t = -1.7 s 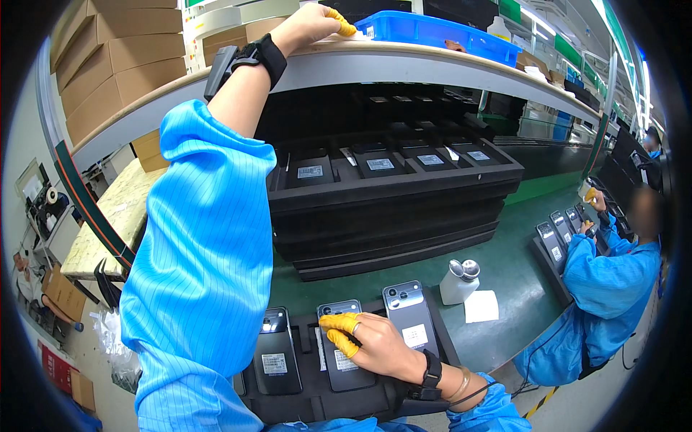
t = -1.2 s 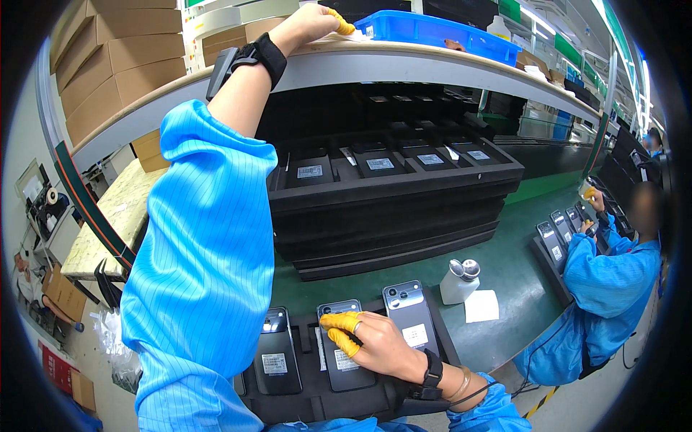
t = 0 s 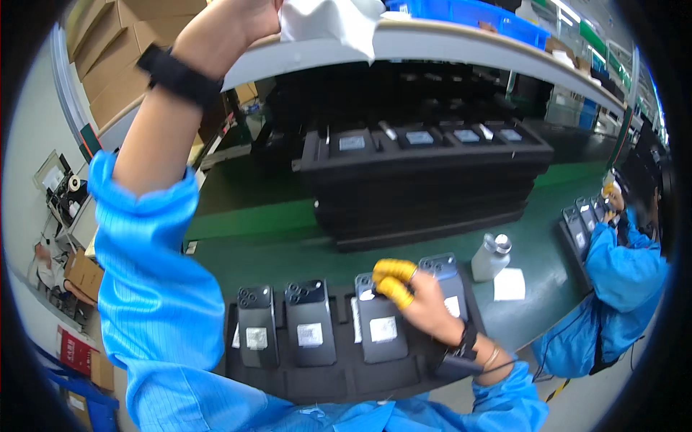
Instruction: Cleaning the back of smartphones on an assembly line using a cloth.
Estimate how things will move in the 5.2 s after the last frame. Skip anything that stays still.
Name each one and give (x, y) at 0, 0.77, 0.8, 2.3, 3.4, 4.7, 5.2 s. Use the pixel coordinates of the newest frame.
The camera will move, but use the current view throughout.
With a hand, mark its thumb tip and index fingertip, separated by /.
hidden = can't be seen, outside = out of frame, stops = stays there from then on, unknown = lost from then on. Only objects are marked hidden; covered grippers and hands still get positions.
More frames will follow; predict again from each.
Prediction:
white cleaning cloth: (333, 18) (350, 293) (352, 294) (348, 304) (350, 299) (344, 293) (345, 294)
left hand: outside (333, 281)/(340, 272) (338, 287)/(342, 275) (346, 312)/(343, 282) (334, 297)/(329, 279) (330, 288)/(323, 261) (330, 287)/(324, 254)
right hand: (382, 286)/(379, 269) (363, 296)/(366, 280) (364, 297)/(367, 281) (360, 314)/(351, 292) (362, 308)/(360, 292) (369, 301)/(370, 290) (370, 304)/(369, 291)

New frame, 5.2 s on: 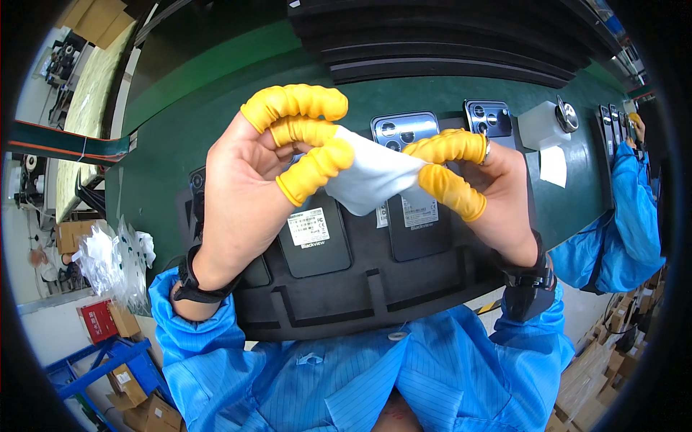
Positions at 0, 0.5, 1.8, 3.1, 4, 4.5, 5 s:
white cleaning cloth: (371, 173) (359, 156) (348, 148) (418, 194) (455, 182) (426, 181) (378, 180)
left hand: (344, 161)/(322, 95) (305, 143)/(274, 84) (287, 140)/(254, 77) (302, 110)/(339, 96) (343, 154)/(369, 140) (383, 218)/(398, 151) (349, 229)/(357, 131)
right hand: (417, 190)/(410, 164) (408, 182)/(412, 150) (420, 169)/(427, 152) (504, 142)/(448, 123) (515, 138)/(469, 125) (499, 142)/(453, 124) (448, 153)/(392, 146)

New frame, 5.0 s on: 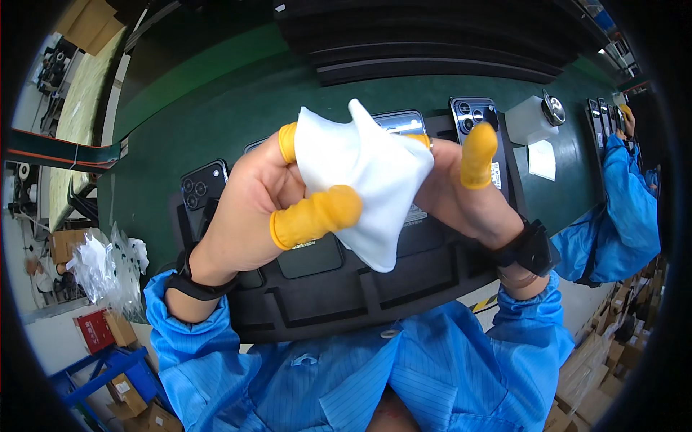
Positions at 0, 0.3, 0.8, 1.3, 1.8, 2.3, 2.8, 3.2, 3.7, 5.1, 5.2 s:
white cleaning cloth: (365, 178) (365, 168) (372, 155) (378, 174) (379, 153) (350, 144) (356, 226) (391, 178) (383, 163) (364, 173) (365, 173)
left hand: (337, 226)/(344, 130) (332, 203)/(324, 118) (310, 157)/(299, 93) (271, 174)/(280, 154) (283, 179)/(300, 162) (303, 146)/(265, 73) (345, 235)/(364, 176) (262, 111)/(302, 92) (353, 185)/(349, 145) (352, 184)/(346, 159) (353, 185)/(347, 159)
right hand: (435, 150)/(379, 145) (418, 171)/(396, 133) (453, 151)/(427, 104) (486, 156)/(458, 111) (488, 142)/(440, 115) (389, 183)/(395, 108) (376, 254)/(360, 184) (412, 181)/(393, 150) (403, 172)/(398, 134) (382, 196)/(380, 118) (383, 195)/(381, 118)

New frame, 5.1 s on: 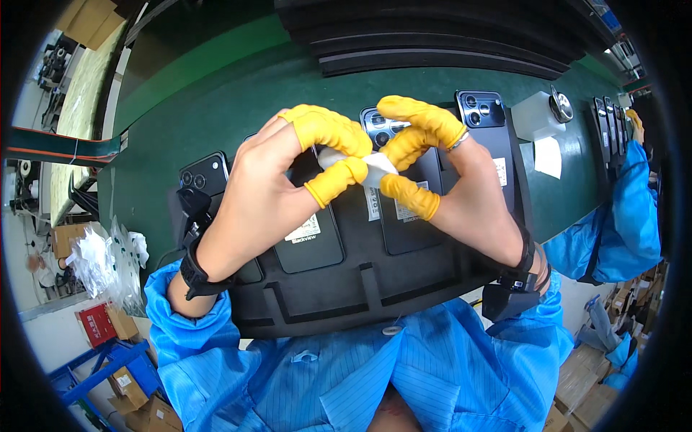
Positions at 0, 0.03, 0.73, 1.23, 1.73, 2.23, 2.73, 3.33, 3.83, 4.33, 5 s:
white cleaning cloth: (368, 166) (369, 166) (375, 173) (381, 190) (397, 226) (504, 261) (452, 261) (405, 290) (403, 162) (425, 157) (576, 89)
left hand: (355, 177)/(349, 151) (356, 179)/(350, 151) (367, 200)/(363, 157) (368, 201)/(357, 159) (340, 178)/(327, 108) (403, 187)/(385, 174) (422, 191)/(406, 185) (409, 180)/(408, 151) (380, 150)/(358, 90) (397, 184)/(379, 146) (83, 202)/(108, 126)
right hand: (386, 190)/(384, 109) (387, 189)/(386, 109) (388, 192)/(392, 160) (377, 224)/(387, 170) (412, 244)/(413, 208) (482, 244)/(440, 187) (495, 269)/(461, 204) (446, 306)/(431, 258) (410, 197)/(413, 163) (411, 189)/(408, 146) (577, 107)/(584, 91)

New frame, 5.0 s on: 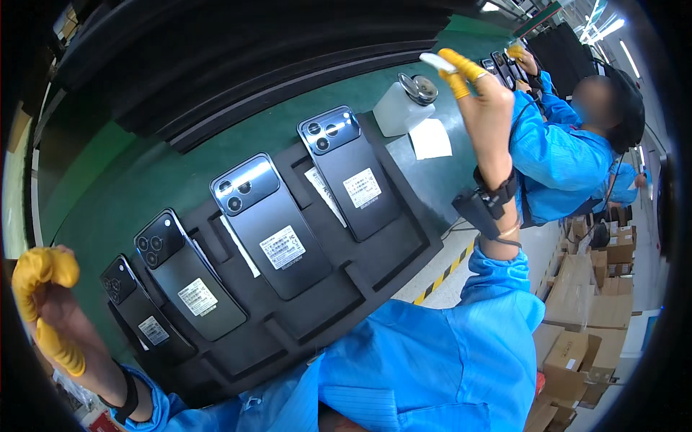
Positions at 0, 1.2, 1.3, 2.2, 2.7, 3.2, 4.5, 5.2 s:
white cleaning cloth: (438, 63) (421, 97) (405, 104) (247, 239) (316, 154) (429, 79) (179, 230) (158, 237)
left hand: (45, 328)/(38, 262) (75, 309)/(84, 278) (90, 288)/(101, 259) (246, 261)/(232, 234) (207, 252)/(209, 244) (180, 326)/(169, 296) (239, 333)/(222, 333) (236, 332)/(221, 324)
right hand: (443, 80)/(447, 60) (453, 94)/(433, 73) (440, 102)/(417, 81) (260, 236)/(250, 196) (335, 165)/(326, 123) (442, 94)/(443, 74) (197, 229)/(174, 228) (191, 242)/(165, 243)

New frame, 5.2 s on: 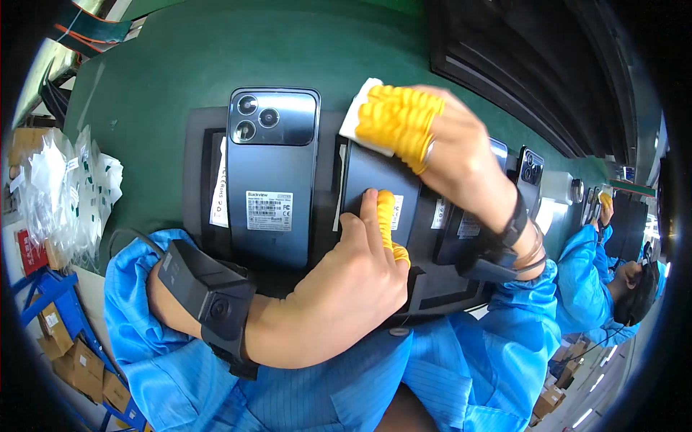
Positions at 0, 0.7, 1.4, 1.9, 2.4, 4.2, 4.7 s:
white cleaning cloth: (365, 116) (420, 129) (383, 120) (392, 121) (415, 98) (407, 92) (370, 103)
right hand: (402, 153)/(380, 130) (446, 155)/(430, 135) (422, 162)/(403, 140) (415, 157)/(402, 134) (437, 118)/(426, 94) (431, 121)/(422, 100) (400, 135)/(389, 122)

